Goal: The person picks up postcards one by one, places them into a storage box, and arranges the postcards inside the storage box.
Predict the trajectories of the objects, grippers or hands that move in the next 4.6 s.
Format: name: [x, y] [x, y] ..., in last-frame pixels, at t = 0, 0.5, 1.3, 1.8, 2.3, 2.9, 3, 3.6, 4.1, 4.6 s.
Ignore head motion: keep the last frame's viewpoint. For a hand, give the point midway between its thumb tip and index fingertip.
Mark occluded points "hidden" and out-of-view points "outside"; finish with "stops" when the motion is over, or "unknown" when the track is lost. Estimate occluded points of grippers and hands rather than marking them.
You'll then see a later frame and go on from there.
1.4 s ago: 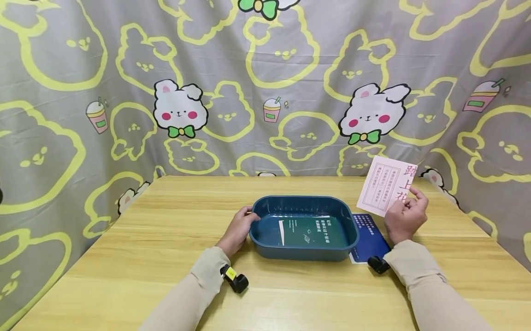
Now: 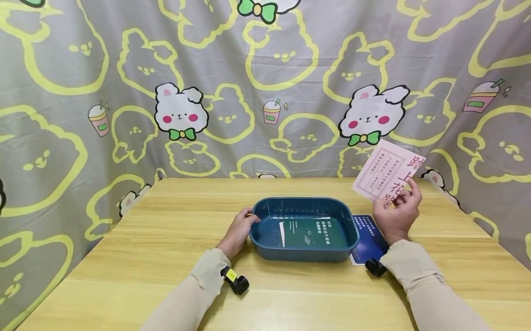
pink postcard with red text: [388, 174] [375, 174] [321, 196] [310, 216] [313, 224] [311, 226] [311, 226] [311, 229] stops
right hand: [400, 188] [387, 184] [342, 191] [328, 203] [320, 213] [317, 220] [317, 220] [317, 223] [327, 203] [367, 212]

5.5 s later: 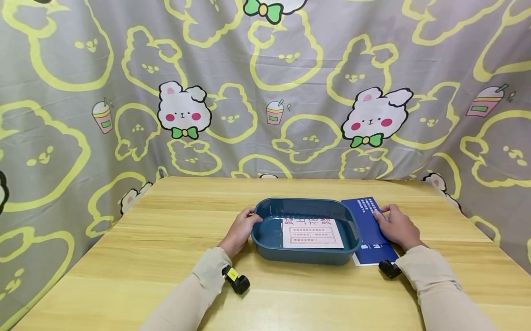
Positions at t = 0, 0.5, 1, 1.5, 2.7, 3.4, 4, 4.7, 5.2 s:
blue postcard with small white text: [367, 221] [370, 211] [371, 207] [373, 203] [374, 197] [373, 190] [373, 182] [353, 188] [341, 192]
right hand: [382, 212] [396, 204] [395, 203] [398, 202] [400, 197] [399, 191] [400, 184] [377, 185] [364, 186]

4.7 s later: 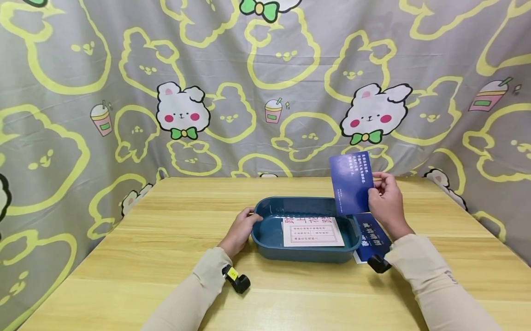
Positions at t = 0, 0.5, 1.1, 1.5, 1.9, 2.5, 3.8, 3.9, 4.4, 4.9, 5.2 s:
blue postcard with small white text: [353, 185] [341, 190] [330, 195] [322, 199] [316, 208] [315, 214] [317, 226] [317, 226] [315, 232] stops
blue postcard with large white characters: [373, 238] [373, 238] [373, 238] [373, 238] [373, 238] [373, 238] [373, 238] [373, 238] [373, 238] [373, 238] [373, 226]
right hand: [377, 181] [364, 183] [353, 186] [344, 189] [336, 195] [332, 202] [324, 219] [324, 220] [335, 202] [373, 227] [378, 221]

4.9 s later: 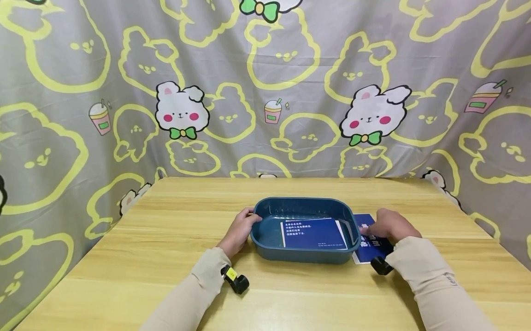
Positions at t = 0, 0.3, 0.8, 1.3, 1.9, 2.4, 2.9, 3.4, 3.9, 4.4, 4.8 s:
blue postcard with large white characters: [371, 238] [371, 230] [369, 216] [371, 205] [374, 200] [376, 193] [377, 188] [370, 184] [357, 188] [340, 192] [330, 198]
right hand: [372, 229] [377, 223] [387, 204] [395, 195] [398, 192] [401, 186] [401, 181] [394, 176] [378, 176] [360, 178] [350, 184]

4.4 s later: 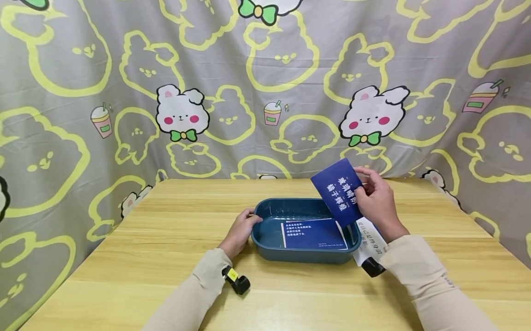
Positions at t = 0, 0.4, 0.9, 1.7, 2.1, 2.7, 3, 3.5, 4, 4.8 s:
blue postcard with large white characters: [340, 192] [330, 198] [320, 207] [314, 223] [317, 230] stops
white postcard with gray text: [370, 243] [370, 243] [370, 243] [370, 243] [370, 243] [370, 243] [370, 243] [370, 243] [370, 243] [380, 231]
right hand: [360, 178] [350, 184] [337, 193] [323, 207] [317, 218] [316, 225] [319, 219] [361, 201] [374, 234] [382, 229]

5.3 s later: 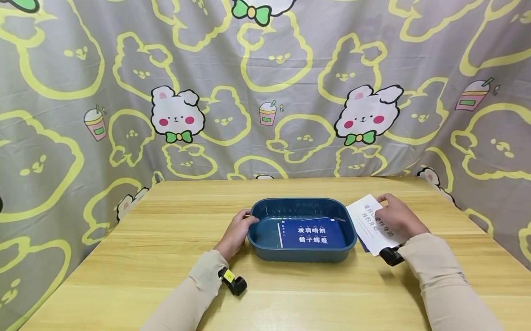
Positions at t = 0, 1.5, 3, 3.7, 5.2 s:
white postcard with gray text: [375, 224] [377, 210] [357, 203] [339, 200] [307, 229]
right hand: [380, 209] [386, 190] [366, 181] [351, 185] [313, 216]

